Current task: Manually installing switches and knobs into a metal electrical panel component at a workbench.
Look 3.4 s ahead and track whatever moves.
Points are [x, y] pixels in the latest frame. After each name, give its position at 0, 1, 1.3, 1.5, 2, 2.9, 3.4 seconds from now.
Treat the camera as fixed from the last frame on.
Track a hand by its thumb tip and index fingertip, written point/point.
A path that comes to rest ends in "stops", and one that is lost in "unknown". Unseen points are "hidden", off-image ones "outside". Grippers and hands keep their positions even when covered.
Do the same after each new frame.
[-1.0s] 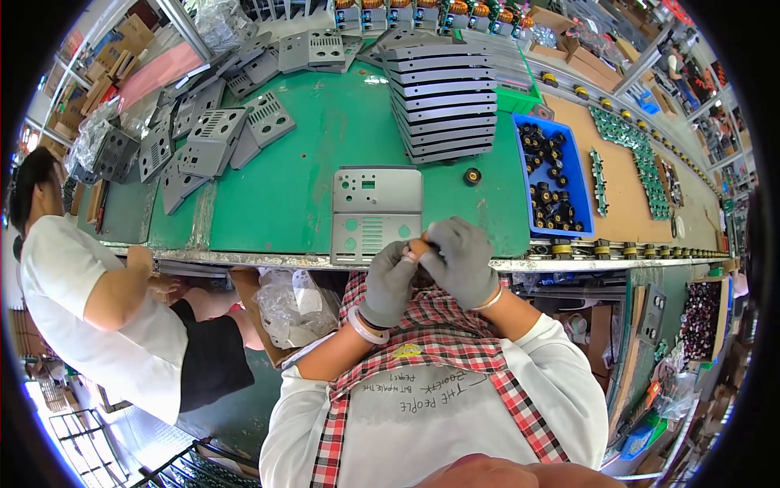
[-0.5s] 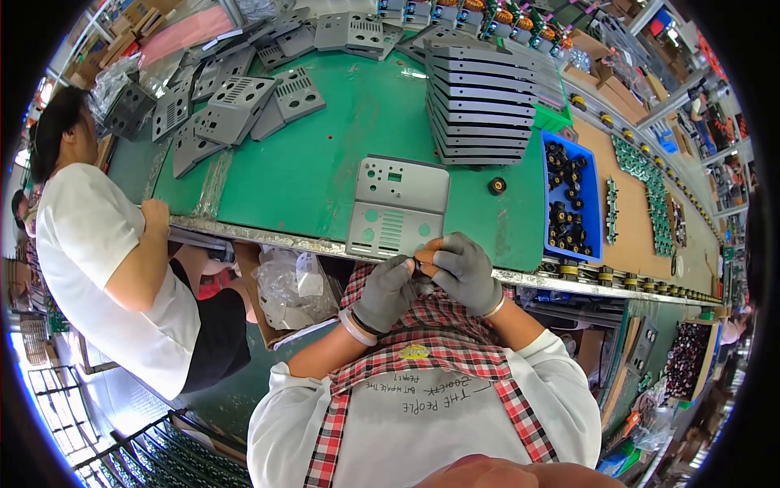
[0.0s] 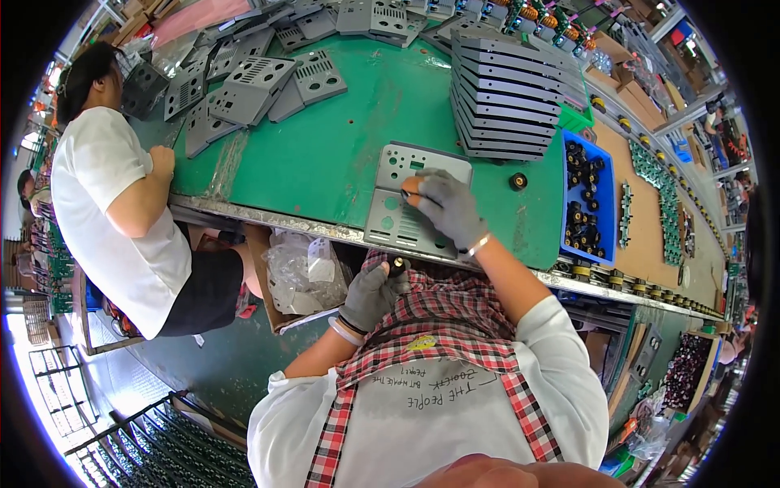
gray perforated metal panel: [418, 200] [428, 234] [431, 227] [433, 226] [437, 226] [427, 222] [435, 200]
black round socket with brass center: [397, 265] [393, 257] [396, 255] hidden hidden [390, 241] [401, 219]
silver hex nut: [406, 195] [397, 239] [399, 234] hidden hidden [390, 240] [401, 218]
black round socket with brass center: [518, 182] [518, 182] [518, 182] [518, 182] [518, 182] [519, 181] [436, 236]
left hand: [382, 265]/[401, 259] [369, 258]/[399, 247] [373, 250]/[399, 237] [373, 251]/[397, 239] [378, 252]/[406, 241] [364, 237]/[387, 239] [432, 240]/[423, 235]
right hand: [414, 200]/[415, 189] [414, 247]/[412, 234] [405, 262]/[397, 250] [403, 260]/[398, 247] [402, 259]/[401, 247] [503, 191]/[513, 182] [435, 248]/[444, 229]

